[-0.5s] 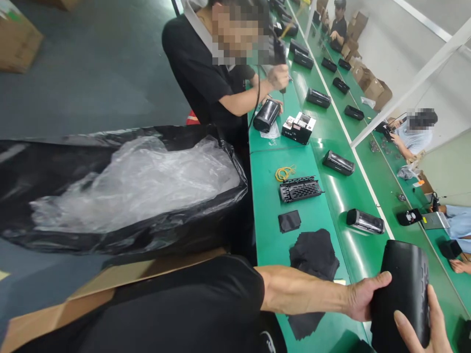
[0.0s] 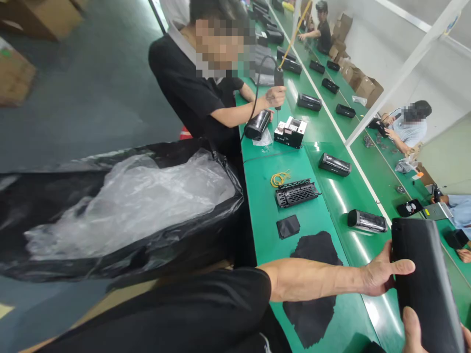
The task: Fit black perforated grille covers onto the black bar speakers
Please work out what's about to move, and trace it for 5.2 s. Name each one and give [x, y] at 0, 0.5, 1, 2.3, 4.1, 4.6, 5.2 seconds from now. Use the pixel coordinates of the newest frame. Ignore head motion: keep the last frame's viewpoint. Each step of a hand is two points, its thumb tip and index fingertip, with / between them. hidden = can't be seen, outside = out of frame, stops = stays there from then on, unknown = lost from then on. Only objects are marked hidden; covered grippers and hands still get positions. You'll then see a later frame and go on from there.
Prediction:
black bar speaker: [425, 284] [432, 298] [415, 298] [417, 322] [381, 304] hidden hidden
left hand: [409, 266]/[406, 241] [417, 253]/[432, 228] [394, 262]/[406, 238] [395, 289]/[397, 260] [370, 273]/[372, 251] [307, 217]/[304, 219] [289, 207]/[288, 209]

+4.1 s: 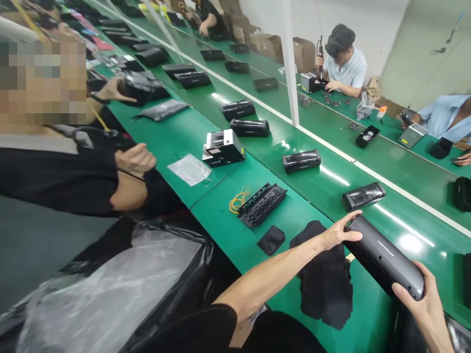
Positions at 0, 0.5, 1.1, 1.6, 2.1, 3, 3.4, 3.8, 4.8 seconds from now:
black perforated grille cover: [263, 205] [263, 205] [265, 205] [337, 256] [334, 259] [336, 267] [345, 276] [346, 283] [347, 281]
black mesh cloth piece: hidden hidden [331, 289] [357, 337] [337, 299] [336, 272] [344, 278] stops
left hand: [360, 239]/[360, 213] [285, 220]/[285, 222] [265, 220]/[266, 222] [323, 268]/[323, 269] [341, 292]/[338, 287] [320, 249]/[316, 250] [329, 254]/[323, 248] [330, 260]/[328, 251] [329, 257]/[331, 249]

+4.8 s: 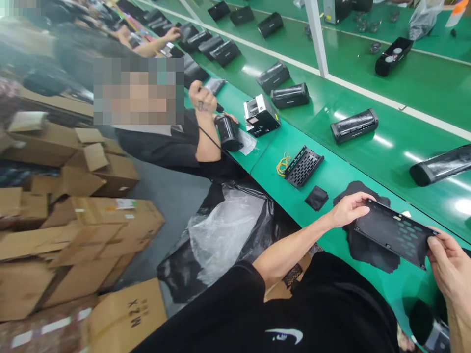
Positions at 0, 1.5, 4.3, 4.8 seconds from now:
left hand: [374, 211]/[375, 204] [363, 189]/[374, 205] [442, 195]/[455, 152] [444, 197]/outside

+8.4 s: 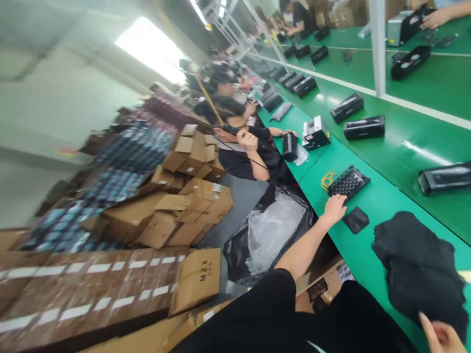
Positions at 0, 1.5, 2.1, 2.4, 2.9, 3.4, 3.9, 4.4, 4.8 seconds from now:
black perforated grille cover: [348, 184] [448, 264] [443, 268] [437, 270] [445, 277] [461, 301] [465, 302] [470, 306] outside
black mesh cloth piece: [427, 289] [429, 306] [425, 279] [427, 274] [435, 279] [451, 297] [454, 298] [458, 303] [463, 309]
left hand: [342, 206]/[346, 197] [452, 297]/[452, 297] [445, 256]/[443, 256] [430, 251]/[431, 239] [432, 245]/[424, 238] [443, 264]/[437, 252] [442, 266]/[439, 253] [440, 273]/[443, 256] [443, 272]/[441, 255]
right hand: [414, 299]/[418, 305] [468, 323]/[458, 300] [452, 286]/[454, 299] [457, 284]/[466, 301] outside outside outside outside outside

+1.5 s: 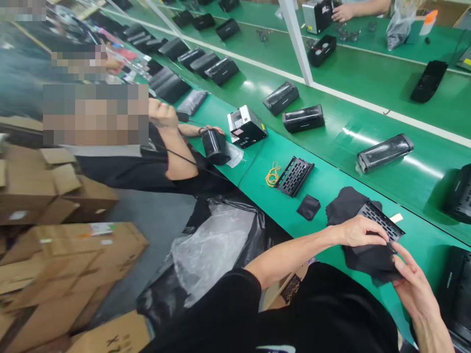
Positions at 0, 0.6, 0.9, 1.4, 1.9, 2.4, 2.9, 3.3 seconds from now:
black perforated grille cover: [381, 222] [381, 226] [379, 229] [383, 232] [393, 245] [395, 245] [398, 246] [400, 249]
black mesh cloth piece: [377, 259] [373, 239] [375, 235] [379, 236] [389, 245] [391, 244] [394, 247] [396, 250]
left hand: [386, 245]/[387, 245] [381, 216]/[380, 217] [372, 216]/[372, 207] [372, 211]/[366, 208] [379, 223]/[375, 216] [378, 225]/[376, 216] [378, 230]/[378, 217] [378, 229]/[377, 216]
right hand: [398, 258]/[393, 245] [388, 237]/[392, 245] [392, 233]/[399, 243] [406, 233]/[408, 237] [416, 249]/[419, 248] [419, 251]/[422, 250] [422, 251]/[425, 250] [429, 252]/[427, 249]

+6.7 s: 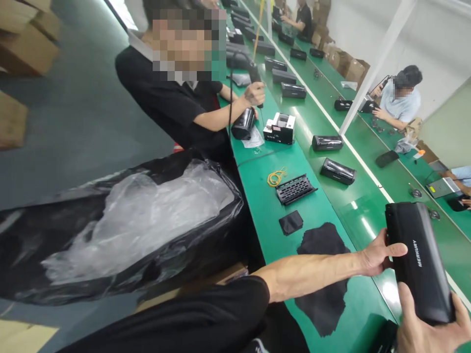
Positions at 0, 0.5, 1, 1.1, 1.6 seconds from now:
black bar speaker: [418, 261] [424, 286] [411, 279] [396, 277] [400, 297]
left hand: [401, 247]/[403, 229] [394, 254]/[419, 226] [378, 264]/[385, 229] [381, 275]/[391, 229] [372, 273]/[387, 236]

